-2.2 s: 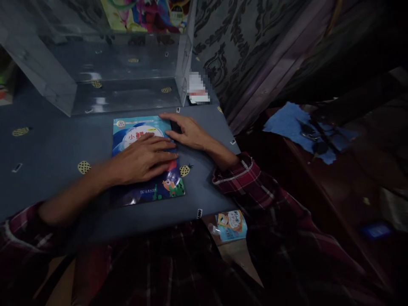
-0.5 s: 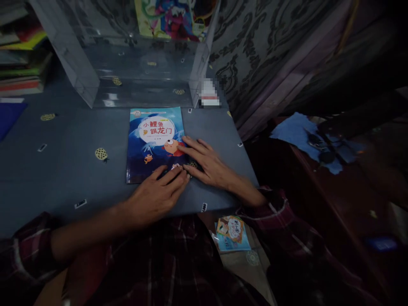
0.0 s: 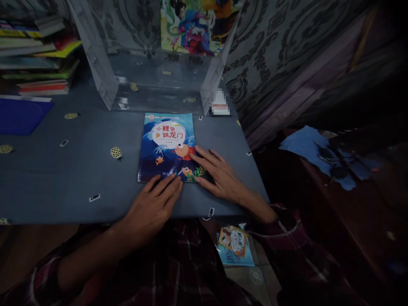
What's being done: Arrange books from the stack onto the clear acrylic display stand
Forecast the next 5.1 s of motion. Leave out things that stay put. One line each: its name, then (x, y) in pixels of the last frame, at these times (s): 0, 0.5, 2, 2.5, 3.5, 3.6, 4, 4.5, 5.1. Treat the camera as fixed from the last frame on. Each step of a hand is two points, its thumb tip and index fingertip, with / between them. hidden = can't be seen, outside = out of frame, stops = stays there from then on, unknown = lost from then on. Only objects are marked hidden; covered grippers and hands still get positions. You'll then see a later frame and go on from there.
blue picture book with red carp cover: (168, 147) (168, 147) (170, 148) (173, 146) (150, 150) (143, 150) (139, 147) (147, 146) (143, 147)
left hand: (167, 201)/(183, 186) (141, 203)/(160, 184) (149, 125)/(144, 116) (152, 122)/(152, 120) (143, 119)/(144, 115) unknown
right hand: (193, 179)/(187, 153) (194, 178)/(187, 154) (176, 134)/(181, 119) (187, 117)/(189, 111) (182, 123)/(177, 130) (183, 126)/(182, 126) (177, 133)/(180, 136) (187, 137)/(182, 140) (180, 155)/(178, 156)

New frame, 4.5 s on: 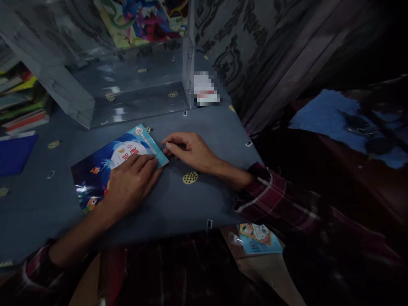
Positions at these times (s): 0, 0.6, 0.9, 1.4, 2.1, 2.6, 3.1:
blue picture book with red carp cover: (119, 168) (115, 170) (117, 166) (115, 166) (109, 169) (109, 168) (118, 168)
left hand: (160, 168)/(159, 162) (160, 173)/(160, 162) (127, 191)/(125, 171) (122, 203)/(119, 184) (107, 216)/(113, 204) (102, 217)/(111, 208) (113, 152)/(110, 144)
right hand: (165, 145)/(162, 149) (162, 167)/(162, 167) (163, 167)/(161, 168) (164, 145)/(161, 147) (133, 194)/(124, 194) (121, 224)/(112, 220) (121, 213)/(103, 194)

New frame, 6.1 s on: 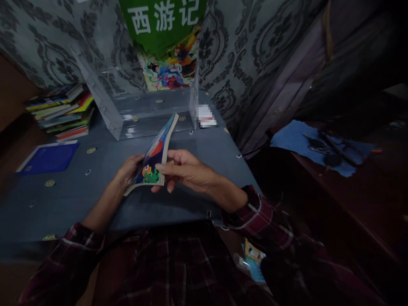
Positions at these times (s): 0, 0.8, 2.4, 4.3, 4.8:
blue picture book with red carp cover: (155, 157) (156, 156) (152, 141) outside outside
left hand: (150, 155)/(152, 159) (152, 188)/(152, 164) (136, 145)/(137, 144) unknown
right hand: (152, 168)/(151, 167) (151, 165)/(155, 176) (186, 142)/(181, 143) outside outside

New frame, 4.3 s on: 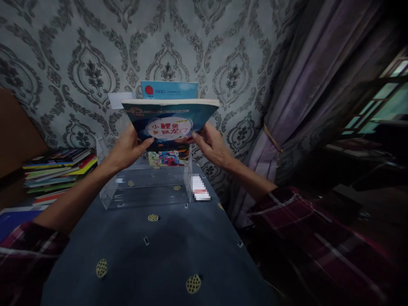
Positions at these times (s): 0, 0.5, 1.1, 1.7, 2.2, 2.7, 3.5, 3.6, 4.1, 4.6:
blue picture book with red carp cover: (169, 126) (168, 126) (165, 126) (168, 134) (168, 137) stops
right hand: (191, 132)/(185, 125) (187, 133)/(183, 128) (183, 131)/(183, 132) (187, 144)/(188, 145) (188, 144)/(186, 139) (189, 146)/(185, 144) (188, 140)/(192, 130) unknown

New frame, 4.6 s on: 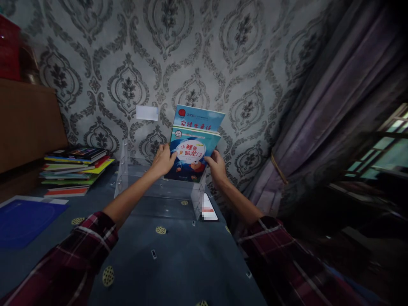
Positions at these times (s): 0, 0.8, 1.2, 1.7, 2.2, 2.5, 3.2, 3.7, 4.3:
black book with colorful thumbnails: (78, 154) (78, 154) (78, 154) (78, 154) (78, 154) (78, 154) (80, 153) (79, 154) (67, 166)
left hand: (175, 152)/(171, 145) (128, 221)/(135, 217) (77, 210)/(75, 205) (55, 210)/(54, 204) (71, 199)/(67, 199) (90, 162)/(85, 159) (99, 161)/(89, 155) (84, 165)/(84, 159) (68, 187)/(78, 179)
right hand: (205, 158)/(205, 149) (174, 243)/(168, 245) (165, 261)/(157, 265) (164, 255)/(155, 261) (165, 256)/(159, 265) (165, 256)/(160, 267) (166, 254)/(162, 268) (166, 256)/(161, 267) (165, 258)/(160, 270)

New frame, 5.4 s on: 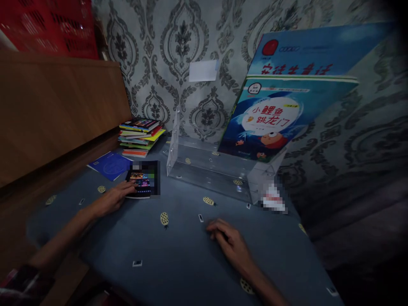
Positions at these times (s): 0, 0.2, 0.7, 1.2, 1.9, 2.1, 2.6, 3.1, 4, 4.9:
black book with colorful thumbnails: (141, 179) (140, 181) (140, 183) (143, 201) (167, 230) (186, 242) (194, 245) (194, 246) (193, 245) (191, 241)
left hand: (121, 196)/(138, 192) (126, 200)/(137, 192) (143, 168)/(145, 165) (149, 182)/(151, 176) (174, 204)/(177, 194) (186, 210)/(192, 198) (183, 203)/(189, 192) (183, 208)/(194, 201) (183, 208)/(194, 204) (199, 215)/(213, 210)
right hand: (214, 229)/(206, 233) (214, 228)/(206, 234) (215, 231)/(206, 234) (214, 232)/(206, 234) (215, 229)/(206, 229) (219, 225)/(210, 219) (223, 225)/(215, 219) (203, 223)/(196, 210) (219, 219)/(210, 212) (231, 209)/(225, 201)

